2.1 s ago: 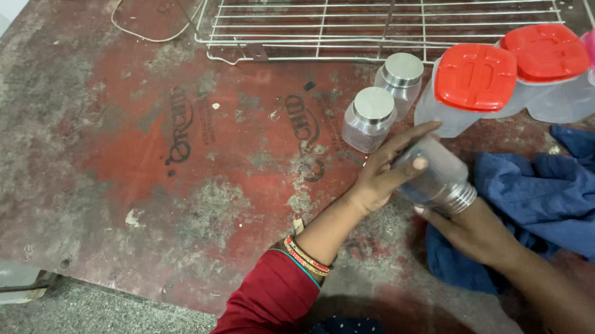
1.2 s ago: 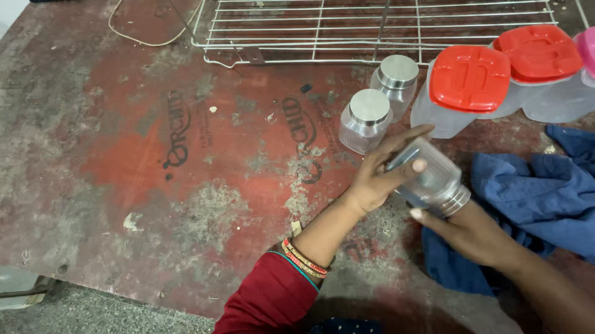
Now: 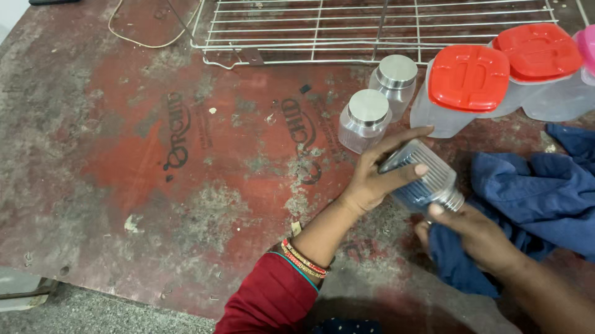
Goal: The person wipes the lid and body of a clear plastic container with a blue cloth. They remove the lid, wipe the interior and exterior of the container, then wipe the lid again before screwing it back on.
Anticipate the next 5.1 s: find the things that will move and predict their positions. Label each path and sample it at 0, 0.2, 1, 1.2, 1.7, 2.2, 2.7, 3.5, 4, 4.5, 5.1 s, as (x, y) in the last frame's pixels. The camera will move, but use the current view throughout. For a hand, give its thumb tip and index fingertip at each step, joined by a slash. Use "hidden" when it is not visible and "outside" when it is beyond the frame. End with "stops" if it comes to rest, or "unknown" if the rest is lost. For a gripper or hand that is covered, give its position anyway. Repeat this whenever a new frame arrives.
blue cloth: (459, 262) (452, 274) (459, 271) (451, 274) (461, 263) (447, 273) (460, 269) (458, 273) (447, 278) (454, 275) (451, 275)
left hand: (422, 171)/(428, 132) (422, 167)/(427, 143) (422, 166)/(428, 134) (421, 163)/(427, 139) (422, 175)/(426, 131) (416, 161)/(420, 142) (423, 173)/(430, 136) (422, 170)/(424, 135) (431, 179)/(429, 147) (422, 182)/(426, 148) (417, 168)/(417, 140)
right hand: (422, 213)/(412, 199) (413, 222)/(410, 208) (423, 218)/(415, 201) (410, 220)/(414, 206) (427, 210)/(417, 210) (418, 218)/(419, 212) (425, 214)/(421, 216) (429, 250)/(418, 217) (399, 233)/(405, 207) (415, 243)/(408, 219) (407, 222)/(413, 197)

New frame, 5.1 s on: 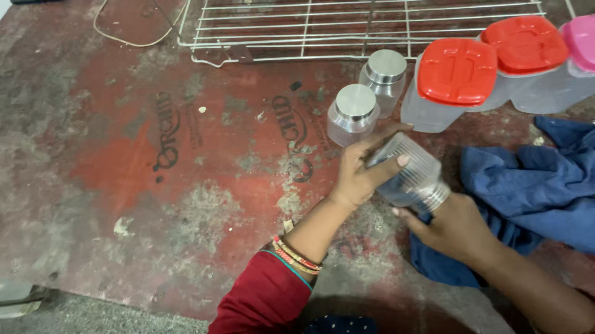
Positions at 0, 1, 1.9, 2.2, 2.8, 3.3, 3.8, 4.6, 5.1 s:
clear ribbed plastic jar: (409, 173) (412, 180) (412, 185) (425, 180) (408, 184) (416, 175) (413, 180) (430, 172) (420, 158)
blue cloth: (444, 266) (449, 269) (445, 268) (465, 260) (449, 268) (457, 255) (456, 269) (463, 253) (469, 231)
left hand: (408, 161)/(407, 134) (413, 167)/(413, 136) (399, 154)/(411, 144) (413, 170)/(413, 142) (401, 154)/(412, 140) (423, 177)/(411, 144) (406, 170)/(406, 139) (424, 205)/(426, 140) (425, 180)/(414, 137)
right hand: (400, 215)/(406, 191) (403, 227)/(398, 201) (409, 229)/(405, 209) (437, 214)/(422, 201) (413, 225)/(404, 206) (445, 194)/(422, 190) (418, 223)/(412, 207) (438, 199)/(437, 185) (492, 164)/(484, 166)

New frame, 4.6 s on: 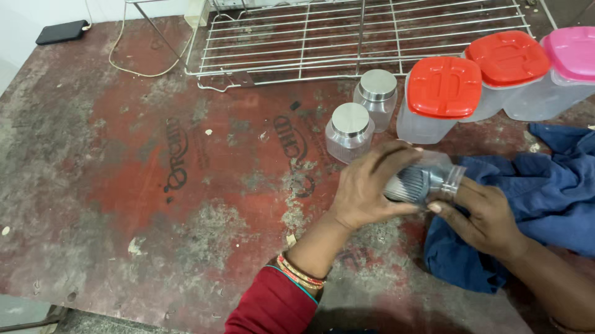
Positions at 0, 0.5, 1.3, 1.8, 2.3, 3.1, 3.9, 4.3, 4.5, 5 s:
clear ribbed plastic jar: (423, 180) (412, 168) (439, 193) (429, 175) (418, 171) (421, 180) (427, 185) (421, 184) (414, 183) (419, 185)
blue cloth: (461, 259) (467, 237) (483, 243) (463, 246) (459, 254) (468, 245) (473, 252) (466, 251) (464, 256) (467, 258)
left hand: (420, 212)/(416, 150) (419, 188)/(404, 148) (427, 213)/(442, 179) (448, 208)/(403, 146) (446, 194)/(394, 150) (403, 165)/(416, 154) (393, 163)/(421, 156) (422, 182)/(409, 140) (415, 189)/(407, 148) (408, 182)/(417, 155)
right hand: (434, 207)/(433, 193) (483, 171)/(477, 173) (469, 172)/(449, 177) (476, 167)/(470, 146) (455, 189)/(459, 164) (464, 178)/(462, 155) (470, 176)/(466, 154) (461, 181)/(458, 157) (448, 194)/(445, 171) (455, 198)/(451, 177)

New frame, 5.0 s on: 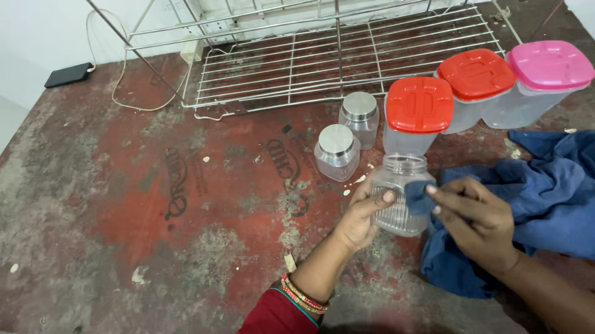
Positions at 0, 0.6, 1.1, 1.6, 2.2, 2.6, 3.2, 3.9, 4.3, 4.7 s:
clear ribbed plastic jar: (402, 197) (403, 197) (400, 192) (404, 193) (404, 196) (389, 184) (402, 198) (409, 193) (401, 191) (410, 199)
left hand: (390, 194)/(399, 167) (386, 189)/(397, 169) (368, 173)/(390, 164) (365, 172)/(390, 156) (387, 186)/(399, 165) (362, 172)/(386, 163) (378, 178)/(400, 169) (377, 174)/(396, 171) (391, 181)/(399, 165) (384, 183)/(406, 174)
right hand: (438, 207)/(431, 187) (439, 194)/(435, 168) (435, 200)/(428, 179) (429, 206)/(423, 184) (442, 198)/(436, 177) (425, 209)/(419, 184) (434, 214)/(430, 194) (449, 186)/(443, 176) (430, 209)/(422, 186) (448, 195)/(441, 174)

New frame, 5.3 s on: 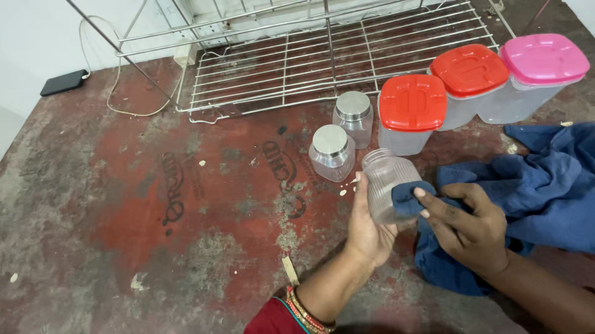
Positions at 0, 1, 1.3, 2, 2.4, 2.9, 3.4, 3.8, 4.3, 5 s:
clear ribbed plastic jar: (392, 186) (399, 184) (393, 181) (391, 181) (399, 181) (402, 187) (391, 180) (401, 184) (408, 189) (401, 184)
blue cloth: (447, 267) (448, 272) (447, 276) (452, 268) (448, 272) (462, 256) (462, 259) (464, 259) (466, 257) (460, 256)
left hand: (354, 177)/(401, 173) (365, 183)/(396, 172) (356, 178)/(403, 172) (358, 175)/(380, 160) (382, 180)/(386, 160) (429, 211)/(380, 165) (396, 195)/(412, 173) (424, 215)/(360, 148) (403, 208)/(415, 188) (415, 212)/(390, 170)
right hand: (425, 211)/(421, 192) (422, 217)/(416, 199) (416, 225)/(410, 213) (424, 213)/(426, 205) (424, 224)/(419, 210) (462, 201)/(460, 184) (435, 192)/(435, 190) (443, 198)/(454, 191) (449, 182)/(445, 185) (438, 189)/(441, 185)

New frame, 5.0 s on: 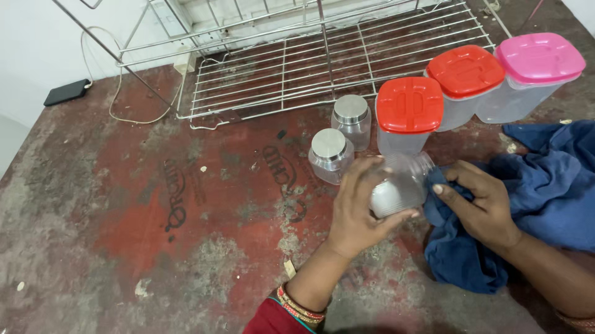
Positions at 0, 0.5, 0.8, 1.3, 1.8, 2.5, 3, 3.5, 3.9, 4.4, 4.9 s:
clear ribbed plastic jar: (398, 186) (390, 186) (396, 184) (391, 184) (399, 187) (397, 185) (397, 190) (391, 188) (400, 196) (348, 195) (345, 193)
left hand: (413, 213)/(386, 171) (405, 209)/(367, 154) (410, 211)/(385, 170) (402, 200)/(361, 155) (417, 215)/(390, 176) (417, 213)/(400, 175) (415, 216)/(391, 173) (406, 211)/(433, 193) (411, 216)/(391, 175) (363, 212)/(335, 168) (352, 213)/(325, 176)
right hand: (437, 189)/(439, 185) (434, 197)/(437, 190) (436, 187)/(436, 182) (435, 192)/(434, 185) (437, 183)/(435, 183) (434, 185)/(432, 180) (428, 206)/(433, 193) (437, 192)/(442, 200) (448, 175)/(448, 183) (405, 223)/(390, 199) (399, 222)/(392, 202)

